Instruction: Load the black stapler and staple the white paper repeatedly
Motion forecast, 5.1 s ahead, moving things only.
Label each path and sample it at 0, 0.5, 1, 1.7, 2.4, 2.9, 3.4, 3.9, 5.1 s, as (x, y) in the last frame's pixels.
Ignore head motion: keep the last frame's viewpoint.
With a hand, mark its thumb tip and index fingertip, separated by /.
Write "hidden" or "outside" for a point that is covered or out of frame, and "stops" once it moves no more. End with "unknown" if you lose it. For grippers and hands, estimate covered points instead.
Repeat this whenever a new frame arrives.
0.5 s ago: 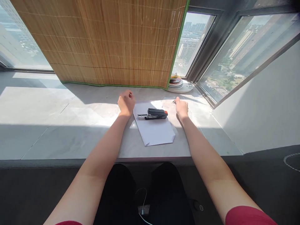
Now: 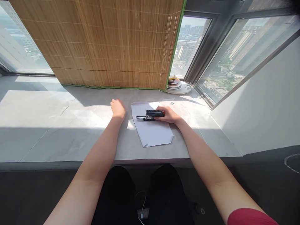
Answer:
black stapler: (154, 115) (157, 109) (158, 109) (158, 109) (159, 108) (156, 115) (181, 97) (170, 99) (166, 106)
white paper sheets: (152, 126) (155, 118) (156, 118) (156, 118) (156, 118) (156, 118) (155, 117) (152, 119) (147, 123)
left hand: (124, 104)/(123, 103) (145, 104)/(146, 105) (147, 105)/(150, 103) (147, 108)/(147, 108) (147, 109)/(148, 109) (152, 117)/(152, 106) (140, 106)/(141, 99) (139, 108)/(143, 100) (135, 101)/(138, 103)
right hand: (154, 118)/(156, 115) (158, 111)/(159, 109) (159, 111)/(160, 110) (159, 111)/(160, 110) (160, 111)/(161, 109) (159, 118)/(158, 113) (180, 95)/(181, 95) (170, 99)/(172, 97) (166, 109)/(165, 104)

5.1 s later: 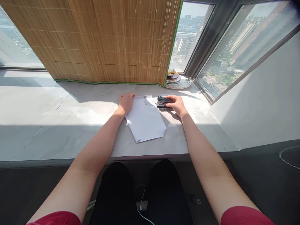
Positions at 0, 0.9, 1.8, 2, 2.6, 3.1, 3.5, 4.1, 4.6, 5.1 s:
black stapler: (165, 102) (161, 103) (158, 104) (158, 104) (159, 103) (159, 99) (146, 112) (177, 117) stops
white paper sheets: (145, 119) (144, 121) (146, 122) (146, 122) (146, 122) (145, 120) (150, 124) (179, 125) stops
left hand: (132, 97)/(135, 99) (151, 117)/(157, 112) (153, 117)/(159, 112) (153, 117)/(159, 112) (153, 117)/(158, 112) (122, 83)/(128, 94) (116, 80)/(118, 96) (115, 80)/(118, 95) (106, 80)/(116, 93) (133, 95)/(133, 103)
right hand: (164, 104)/(164, 99) (159, 103)/(155, 99) (157, 103)/(152, 101) (157, 103)/(151, 101) (160, 105)/(154, 100) (157, 99)/(158, 87) (148, 114)/(143, 106) (191, 101)/(191, 110) (190, 106)/(191, 111) (172, 102)/(170, 98)

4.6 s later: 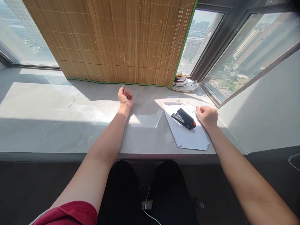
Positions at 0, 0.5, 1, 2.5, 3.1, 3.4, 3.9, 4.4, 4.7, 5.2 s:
black stapler: (185, 119) (185, 119) (183, 119) (114, 119) (114, 119) (114, 119) (111, 116) (146, 112) stops
white paper sheets: (186, 128) (183, 127) (182, 126) (117, 128) (118, 126) (118, 126) (116, 127) (150, 122) stops
left hand: (119, 80)/(126, 93) (144, 95)/(143, 103) (108, 102)/(109, 102) (84, 114)/(84, 110) (88, 112)/(85, 106) (88, 112)/(85, 106) (89, 111)/(86, 106) (87, 111)/(85, 105) stops
right hand: (196, 108)/(197, 113) (179, 104)/(177, 100) (178, 105)/(175, 103) (114, 103)/(111, 100) (185, 104)/(182, 108) (175, 106)/(177, 113) (109, 126)/(98, 108) (145, 120)/(143, 105) (140, 117)/(144, 104) (145, 118)/(141, 105)

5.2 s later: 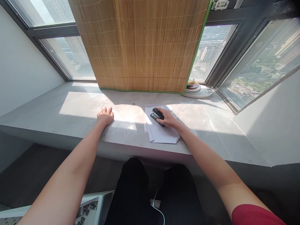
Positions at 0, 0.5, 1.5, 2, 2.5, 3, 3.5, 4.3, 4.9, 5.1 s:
black stapler: (158, 116) (163, 113) (163, 114) (163, 114) (162, 113) (164, 105) (162, 108) (162, 115) stops
left hand: (112, 112)/(111, 108) (129, 112)/(132, 110) (152, 110)/(153, 107) (149, 104)/(152, 105) (148, 101)/(150, 103) (150, 98)/(156, 105) (148, 102)/(154, 104) (155, 104)/(157, 101) (159, 105)/(156, 103) (159, 105)/(157, 103)
right hand: (157, 120)/(154, 108) (161, 114)/(158, 107) (173, 114)/(163, 109) (173, 114)/(162, 109) (162, 117)/(161, 113) (165, 107)/(160, 103) (165, 109)/(158, 107) (161, 117)/(159, 112) (161, 113)/(156, 108) (161, 113)/(156, 107)

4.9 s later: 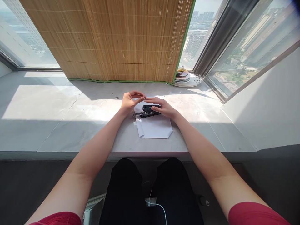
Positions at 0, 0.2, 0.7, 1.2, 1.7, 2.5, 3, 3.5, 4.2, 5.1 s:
black stapler: (150, 111) (150, 111) (151, 111) (151, 111) (157, 102) (154, 104) (155, 104) (160, 100) (154, 104) hidden
left hand: (147, 98)/(143, 96) (147, 99)/(144, 97) (125, 100)/(126, 97) (133, 93)/(133, 90) (141, 97)/(140, 93) (146, 107)/(146, 105) (146, 106)/(146, 105) (145, 104)/(146, 103) (147, 109)/(147, 100) (134, 95)/(136, 93)
right hand: (151, 108)/(144, 102) (150, 108)/(144, 102) (177, 100)/(178, 95) (164, 93)/(160, 96) (156, 104)/(156, 98) (155, 105)/(154, 100) (155, 106)/(154, 100) (159, 102)/(159, 96) (155, 104)/(153, 99) unknown

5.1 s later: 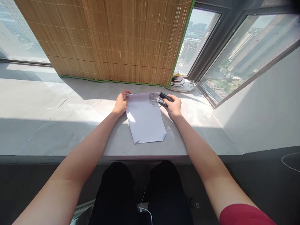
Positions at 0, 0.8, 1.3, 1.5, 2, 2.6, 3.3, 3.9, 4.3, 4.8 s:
black stapler: hidden (163, 105) (160, 106) (160, 107) (161, 108) (160, 109) stops
white paper sheets: (146, 118) (147, 121) (152, 128) (152, 129) (151, 128) (153, 128) stops
left hand: (130, 97)/(132, 95) (146, 110)/(148, 105) (153, 126)/(158, 116) stops

